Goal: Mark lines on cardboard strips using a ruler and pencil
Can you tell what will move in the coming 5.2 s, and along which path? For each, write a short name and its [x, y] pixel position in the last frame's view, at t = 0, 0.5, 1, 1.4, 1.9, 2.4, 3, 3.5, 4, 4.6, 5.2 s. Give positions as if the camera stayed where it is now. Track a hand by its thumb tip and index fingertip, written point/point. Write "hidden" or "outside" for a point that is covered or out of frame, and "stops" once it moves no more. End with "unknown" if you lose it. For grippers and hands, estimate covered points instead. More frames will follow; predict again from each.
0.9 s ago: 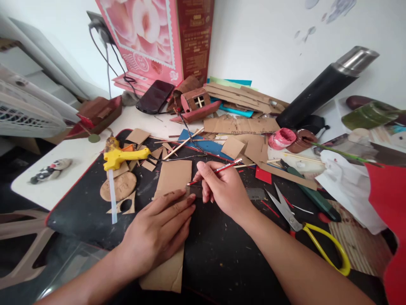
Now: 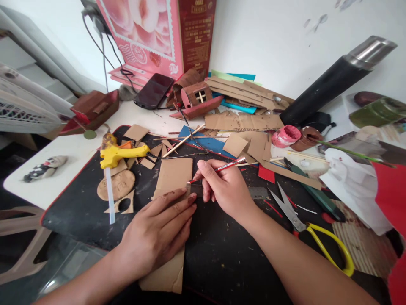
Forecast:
red pencil: [217, 170] [218, 170] [218, 171] [218, 170] [217, 170] [217, 170] [220, 169] [223, 166] [227, 163] [228, 161] [232, 161]
wide cardboard strip: [169, 213] [170, 213] [169, 213] [170, 213] [170, 213] [170, 214] [169, 217] [167, 215] [178, 198] [181, 193] [179, 193]
metal ruler: [198, 191] [198, 191] [198, 191] [198, 190] [198, 191] [199, 191] [201, 192] [201, 192] [208, 180] [210, 183] [207, 184]
left hand: [187, 216]/[197, 207] [187, 216]/[197, 208] [186, 216]/[197, 207] [188, 216]/[197, 207] [188, 215]/[198, 207] [188, 216]/[197, 208] [182, 212]/[195, 205] [187, 288]/[213, 280] [202, 264]/[220, 242] [192, 209]/[206, 194] [193, 210]/[206, 195]
right hand: [196, 158]/[196, 181] [196, 158]/[197, 181] [196, 159]/[197, 181] [196, 159]/[196, 182] [196, 159]/[197, 182] [197, 159]/[197, 181] [201, 156]/[200, 178] [204, 153]/[202, 174] [208, 148]/[205, 169] [211, 146]/[207, 168] [215, 143]/[210, 166]

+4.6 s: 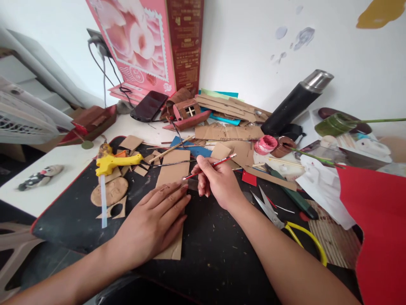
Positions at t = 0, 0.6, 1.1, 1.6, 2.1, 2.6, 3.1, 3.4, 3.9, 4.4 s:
red pencil: [211, 166] [214, 165] [214, 162] [215, 157] [215, 162] [217, 155] [216, 165] [218, 160] [219, 158] [217, 161]
metal ruler: [193, 185] [192, 187] [192, 183] [196, 183] [194, 183] [196, 184] [193, 178] [195, 176] [197, 179] [196, 180]
left hand: [180, 212]/[193, 197] [181, 213]/[193, 198] [184, 213]/[193, 193] [183, 211]/[192, 190] [182, 207]/[189, 189] [183, 209]/[190, 188] [180, 208]/[188, 184] stops
right hand: [194, 153]/[193, 173] [197, 151]/[196, 171] [199, 147]/[198, 167] [202, 143]/[200, 163] [201, 150]/[198, 168] [203, 142]/[200, 162] [202, 152]/[197, 171] [202, 148]/[198, 165] [206, 147]/[202, 164] [203, 151]/[198, 167]

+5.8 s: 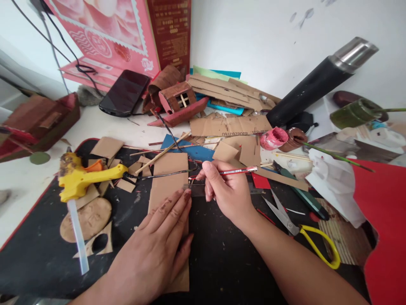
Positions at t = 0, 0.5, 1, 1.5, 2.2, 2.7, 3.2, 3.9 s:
right hand: [203, 160]/[198, 180] [202, 161]/[198, 181] [202, 160]/[198, 181] [201, 160]/[199, 180] [200, 161]/[198, 183] [196, 166]/[194, 187] stops

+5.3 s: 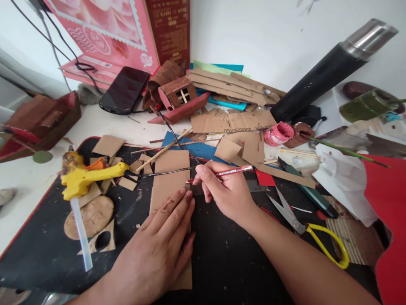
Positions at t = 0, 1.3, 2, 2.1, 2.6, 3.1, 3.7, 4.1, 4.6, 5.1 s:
red pencil: [219, 174] [220, 173] [224, 173] [227, 172] [229, 173] [228, 180] [231, 175] [229, 173] stops
metal ruler: [199, 190] [199, 189] [199, 189] [200, 189] [200, 197] [202, 206] [203, 200] [202, 199] stops
left hand: [188, 231]/[196, 202] [188, 231]/[196, 202] [188, 230]/[196, 202] [188, 230]/[196, 202] [188, 231]/[198, 210] [187, 230]/[197, 210] [187, 229]/[197, 207] [187, 232]/[199, 205] [188, 231]/[198, 205] [189, 232]/[202, 204]
right hand: [195, 164]/[195, 185] [196, 163]/[195, 184] [200, 161]/[198, 182] [204, 160]/[201, 180] [208, 159]/[203, 182] [208, 168]/[200, 188] [211, 161]/[205, 181] [207, 158]/[203, 181] stops

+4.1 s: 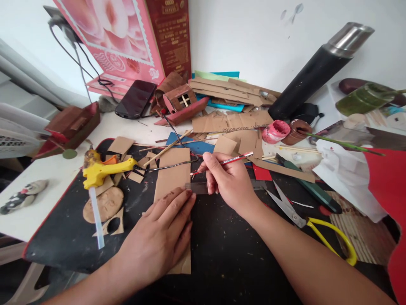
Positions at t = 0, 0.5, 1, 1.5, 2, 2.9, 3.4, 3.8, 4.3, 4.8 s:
red pencil: [222, 163] [222, 163] [221, 163] [220, 166] [216, 169] stops
right hand: [201, 148]/[200, 172] [202, 148]/[200, 172] [201, 149]/[199, 173] [197, 154]/[198, 177] [192, 160]/[195, 182] stops

